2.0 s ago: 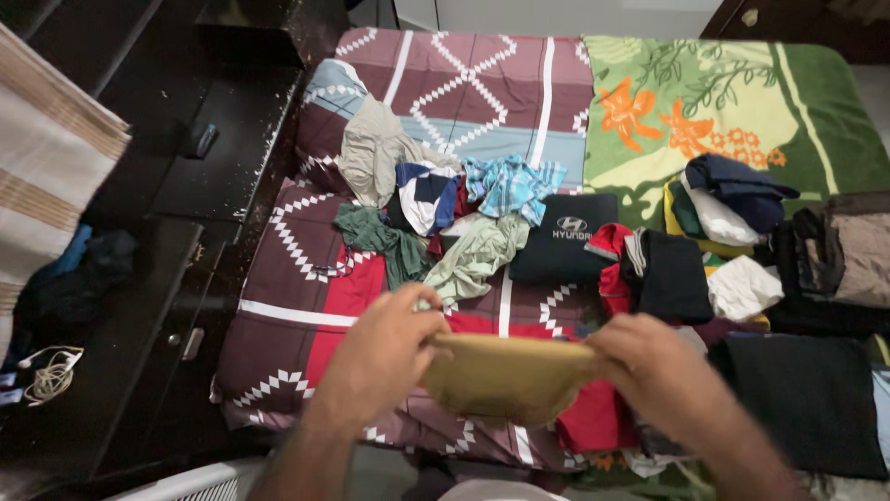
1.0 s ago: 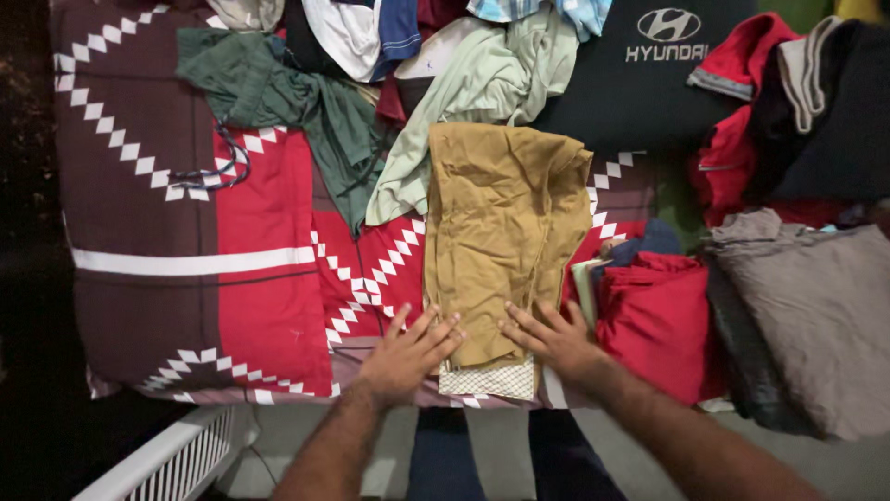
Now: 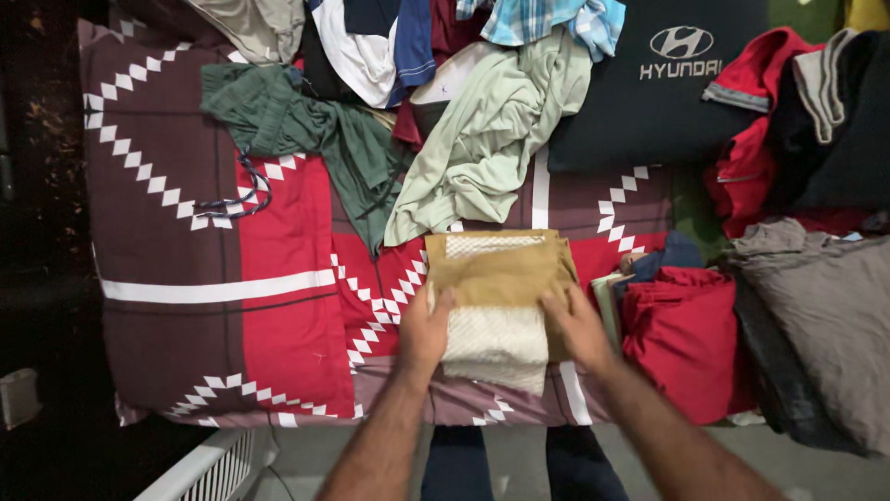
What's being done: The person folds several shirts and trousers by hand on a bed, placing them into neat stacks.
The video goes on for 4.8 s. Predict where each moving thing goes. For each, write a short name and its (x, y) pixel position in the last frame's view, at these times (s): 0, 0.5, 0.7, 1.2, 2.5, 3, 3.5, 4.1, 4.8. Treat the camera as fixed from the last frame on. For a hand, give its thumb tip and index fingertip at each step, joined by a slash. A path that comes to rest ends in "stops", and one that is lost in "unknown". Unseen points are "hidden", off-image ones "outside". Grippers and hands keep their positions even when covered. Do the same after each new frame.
mustard trousers: (498, 299) (502, 279) (505, 282) (479, 371) outside outside stops
pale green shirt: (484, 132) (484, 132) (484, 132) (484, 132) (484, 132) (484, 132) (484, 132) (552, 158) outside
left hand: (454, 293)/(455, 281) (454, 264)/(437, 264) (460, 274)/(413, 267) (499, 383)/(493, 349) outside (840, 303)/(784, 283) (564, 428)/(526, 381) (472, 412)/(408, 364) outside/(596, 373)
right hand: (555, 296)/(554, 282) (490, 306)/(500, 263) (483, 301)/(494, 252) (539, 461)/(544, 374) outside outside outside (536, 236)/(537, 224) unknown

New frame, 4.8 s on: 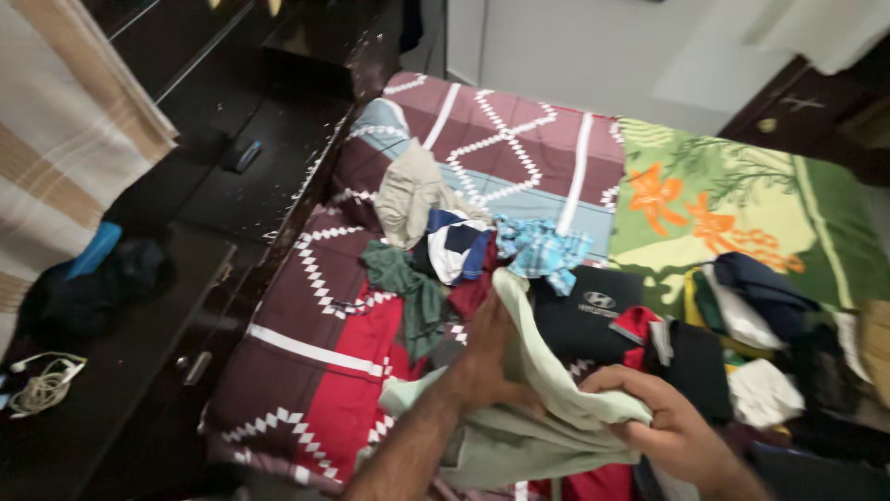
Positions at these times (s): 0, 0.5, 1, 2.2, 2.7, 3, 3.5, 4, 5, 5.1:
pale green shirt: (528, 404) (656, 402) (638, 314) (599, 415) (639, 414) (674, 399) (596, 404) (626, 323) (580, 239) (573, 245)
left hand: (535, 400)/(509, 295) (583, 336)/(574, 313) (540, 217)/(537, 196) (570, 210)/(559, 203) (729, 351)/(709, 341) (782, 443)/(768, 366) (564, 301)/(593, 279) (546, 221)/(560, 214) (531, 134)/(540, 122) (512, 156)/(524, 148)
right hand: (611, 429)/(589, 392) (807, 405)/(812, 378) outside outside/(754, 474) (717, 394)/(721, 365) (718, 372)/(734, 368) (751, 421)/(763, 397) (811, 367)/(825, 333) (725, 205)/(752, 179) (714, 237)/(747, 218)

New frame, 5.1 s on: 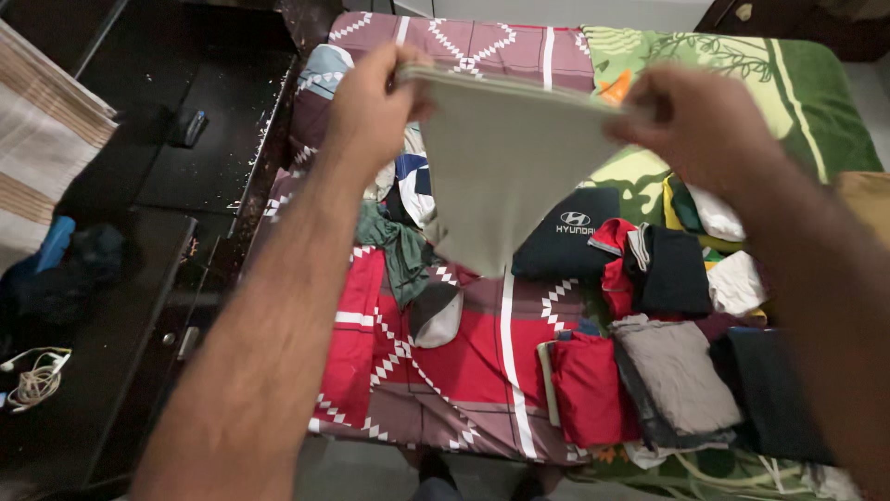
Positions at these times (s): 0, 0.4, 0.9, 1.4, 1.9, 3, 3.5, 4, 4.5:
pale green shirt: (501, 167) (477, 330) (478, 342) (478, 344) (478, 344) (491, 349) (486, 338) (487, 370) (496, 339)
gray and white cap: (437, 315) (437, 315) (432, 316) (371, 277) (388, 277) stops
left hand: (416, 80)/(426, 70) (417, 407)/(423, 398) (454, 353)/(439, 336) (407, 304)/(381, 276) (461, 311)/(457, 308) (494, 304)/(474, 295) (486, 299)/(488, 284) (493, 354)/(484, 328) (494, 313)/(498, 297)
right hand: (612, 135)/(642, 113) (531, 429)/(528, 419) (476, 393)/(488, 390) (483, 366)/(490, 354) (475, 337)/(470, 310) (506, 362)/(503, 364) (488, 364)/(486, 349) (515, 390)/(525, 383) (504, 341)/(525, 334)

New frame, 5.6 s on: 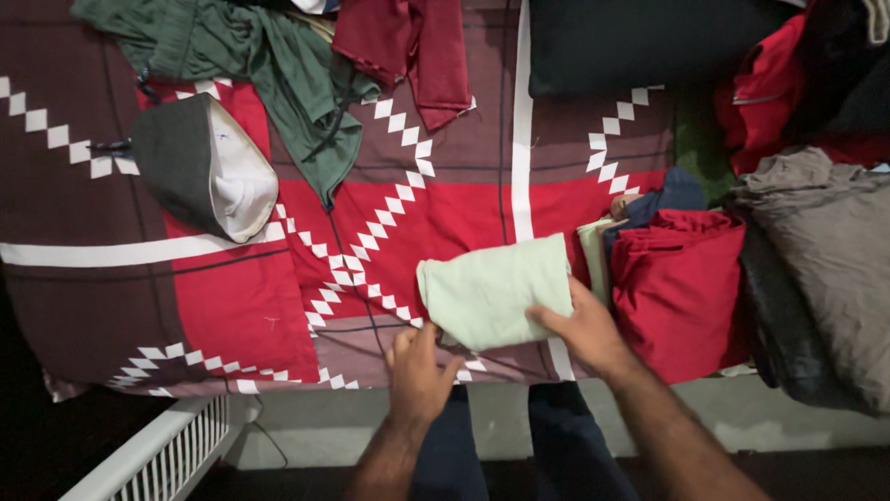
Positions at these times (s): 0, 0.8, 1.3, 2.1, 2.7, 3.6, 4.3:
pale green shirt: (495, 292) (504, 302) (504, 301) (518, 319) (656, 429) (690, 346) (681, 379)
dark green shorts: (257, 63) (257, 63) (257, 63) (257, 63) (257, 63) (257, 63) (218, 108)
left hand: (462, 359)/(440, 328) (505, 357)/(457, 312) (487, 321)/(452, 281) (551, 424)/(520, 313) (629, 468)/(623, 411) (515, 359)/(485, 344) (396, 299)/(394, 276)
right hand: (531, 312)/(534, 280) (549, 329)/(553, 332) (547, 319)/(569, 290) (535, 348)/(533, 327) (746, 479)/(732, 394) (635, 357)/(693, 289) (435, 341)/(474, 267)

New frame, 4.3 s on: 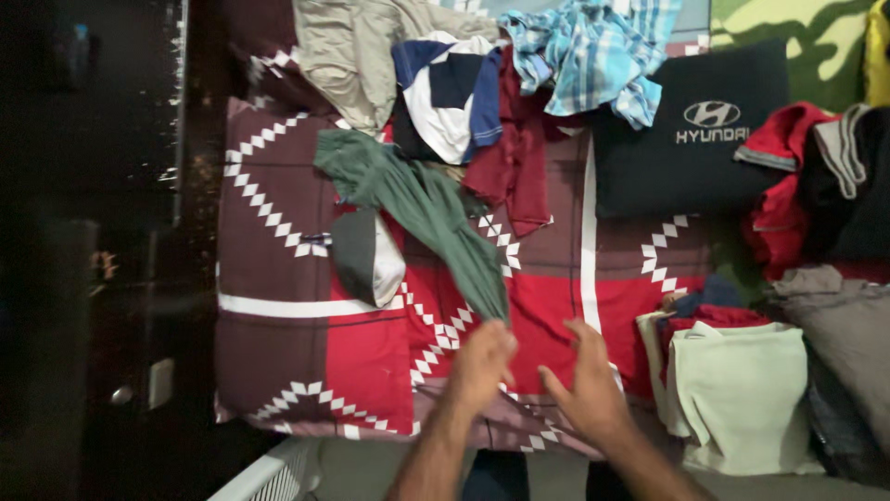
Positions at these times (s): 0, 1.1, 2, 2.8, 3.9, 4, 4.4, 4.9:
left hand: (508, 342)/(501, 327) outside outside unknown

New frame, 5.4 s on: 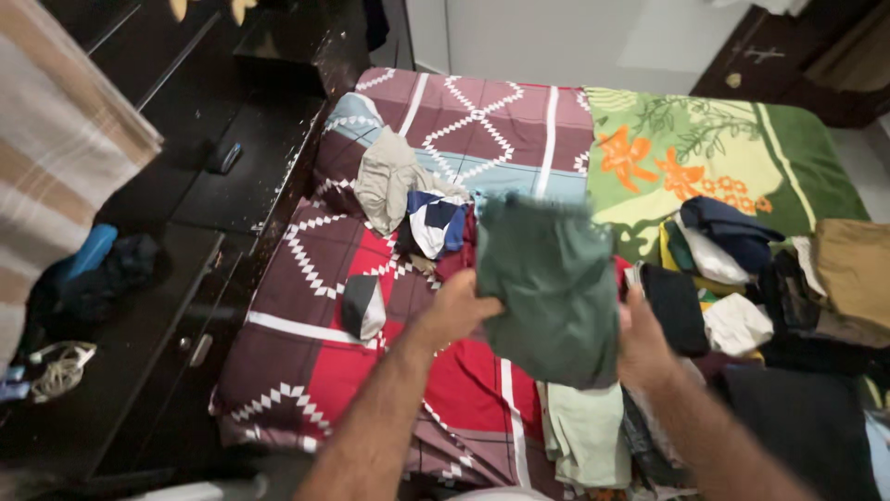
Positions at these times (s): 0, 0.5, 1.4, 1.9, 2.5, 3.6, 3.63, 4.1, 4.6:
dark green shorts: (549, 289) (556, 334) (592, 315) (580, 405) (777, 292) hidden hidden hidden (723, 272)
maroon garment: (460, 253) (460, 253) (460, 253) (460, 253) (460, 253) (477, 240) (477, 241) (454, 274) (593, 334)
left hand: (507, 304)/(521, 286) (495, 346)/(511, 323) (531, 295)/(547, 267) (538, 421)/(539, 372) (722, 323)/(669, 288) (410, 403)/(394, 382) (406, 403)/(390, 382) (434, 357)/(411, 312) (515, 336)/(498, 280)
right hand: (631, 285)/(563, 289) (588, 344)/(611, 310) (706, 262)/(696, 260) (603, 423)/(591, 402) (831, 317)/(875, 302) (469, 293)/(477, 286) (473, 289)/(478, 287) (496, 331)/(483, 340) (673, 320)/(646, 308)

